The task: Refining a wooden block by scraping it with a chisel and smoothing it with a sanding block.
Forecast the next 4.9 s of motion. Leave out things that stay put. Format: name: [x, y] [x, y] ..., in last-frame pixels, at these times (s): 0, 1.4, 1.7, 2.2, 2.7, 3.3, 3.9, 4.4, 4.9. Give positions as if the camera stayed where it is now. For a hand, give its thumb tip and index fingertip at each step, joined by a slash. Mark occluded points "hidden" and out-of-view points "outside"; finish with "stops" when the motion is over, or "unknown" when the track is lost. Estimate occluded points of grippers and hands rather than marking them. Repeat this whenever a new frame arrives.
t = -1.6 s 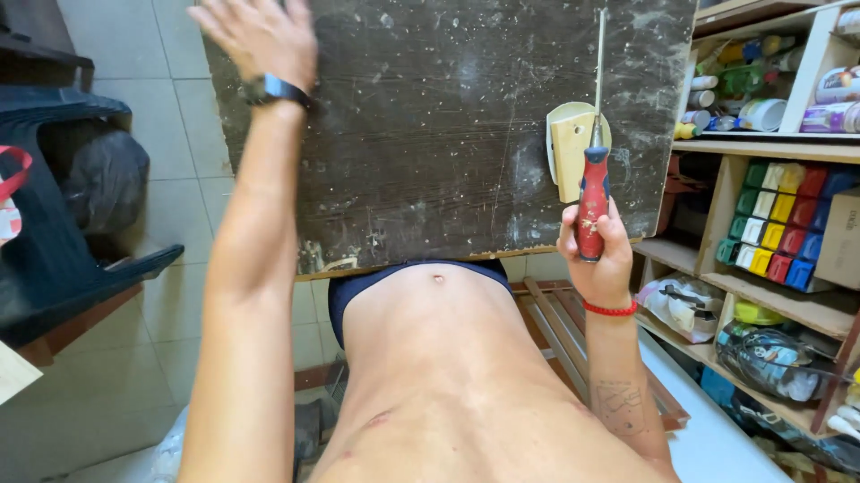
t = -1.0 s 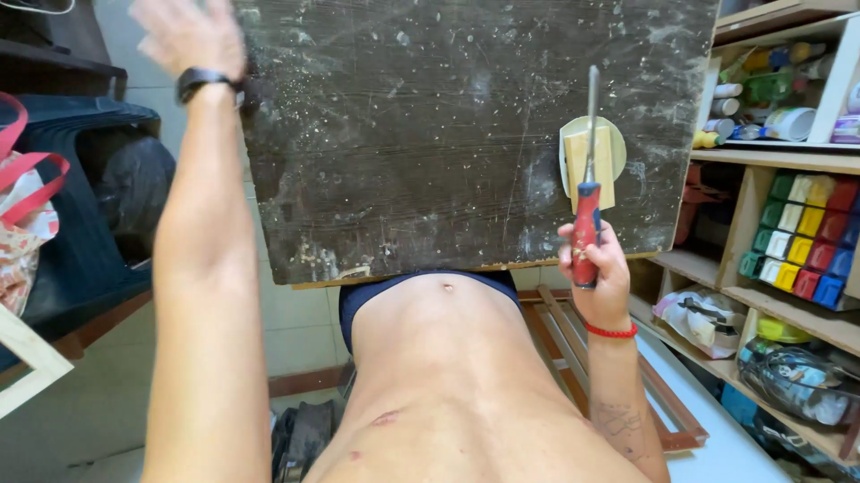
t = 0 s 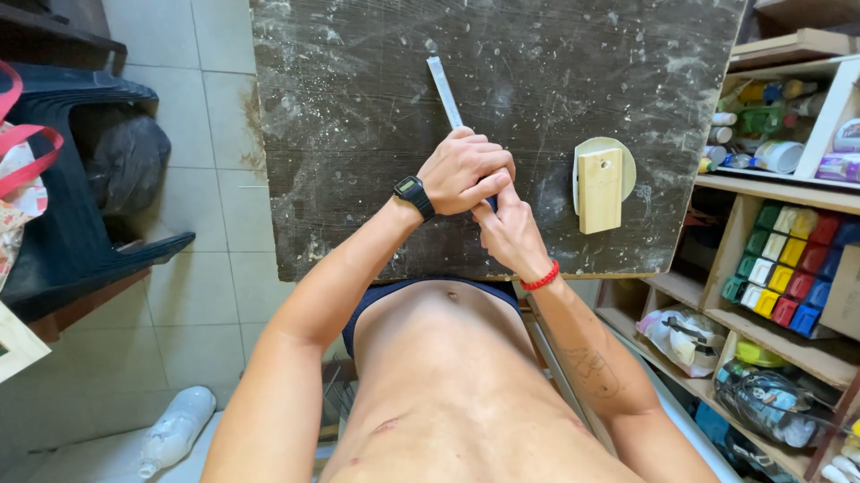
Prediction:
chisel with red and blue handle: [465, 145] [467, 136] [465, 139] [468, 139] [467, 141] [464, 134] stops
left hand: [512, 183]/[498, 182] [517, 175]/[504, 175] [515, 176]/[502, 176] [520, 176]/[503, 177] [515, 174]/[504, 176] [513, 165]/[506, 167] [511, 166]/[497, 169] [512, 156]/[497, 161] [515, 162]/[505, 166]
right hand: [474, 197]/[480, 205] [480, 193]/[485, 202] [480, 192]/[482, 208] [485, 193]/[489, 201] [484, 193]/[488, 204] [484, 185]/[486, 196] [476, 183]/[478, 199] stops

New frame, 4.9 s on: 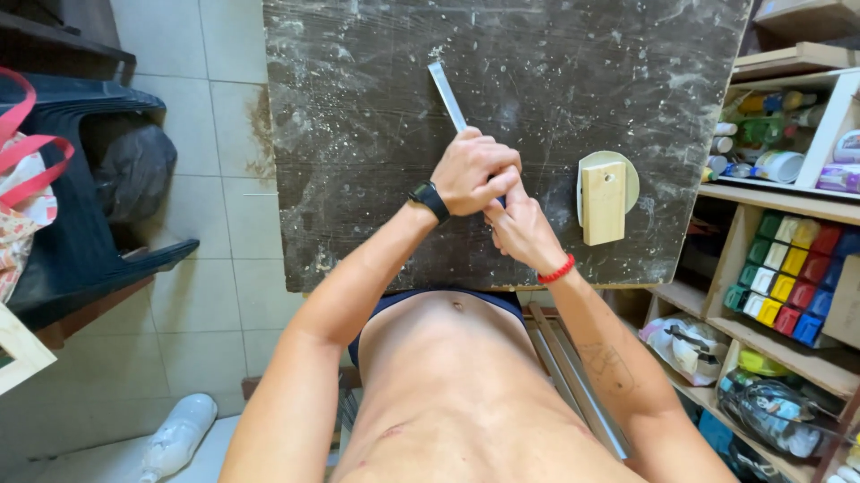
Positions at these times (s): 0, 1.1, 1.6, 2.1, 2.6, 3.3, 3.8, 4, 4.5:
chisel with red and blue handle: [469, 146] [468, 134] [472, 138] [620, 156] [574, 175] [532, 153] [527, 154] stops
left hand: [520, 177]/[510, 180] [520, 174]/[507, 173] [525, 176]/[514, 173] [454, 107]/[458, 53] [443, 123]/[459, 87] [535, 187]/[551, 155] stops
right hand: [484, 194]/[488, 213] [484, 190]/[485, 193] [489, 190]/[488, 210] [616, 201]/[631, 166] [573, 224]/[582, 185] [539, 205]/[541, 169] [536, 202]/[533, 178] stops

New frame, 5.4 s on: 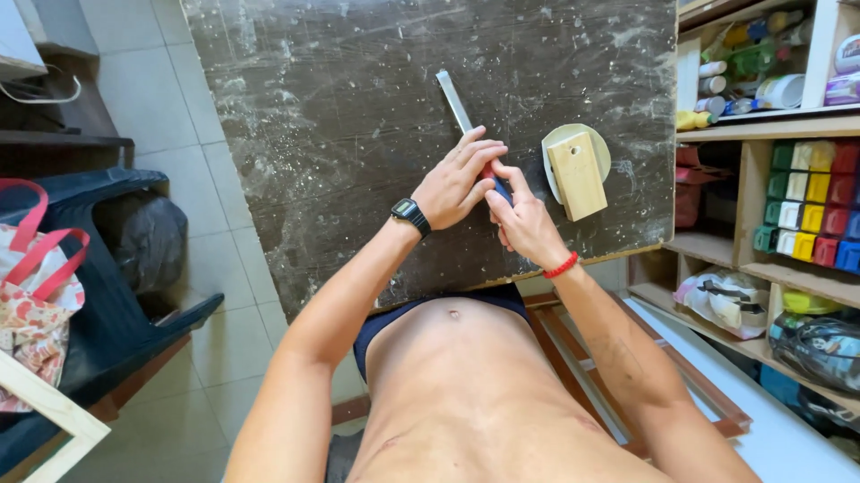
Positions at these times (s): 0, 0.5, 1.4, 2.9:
chisel with red and blue handle: [477, 149] [478, 148] [473, 143] [505, 163]
left hand: [495, 184]/[505, 148] [495, 185]/[506, 148] [491, 181]/[501, 144] [458, 133]/[452, 102]
right hand: [490, 191]/[489, 171] [492, 191]/[489, 170] [485, 190]/[486, 169] [522, 204]/[521, 169]

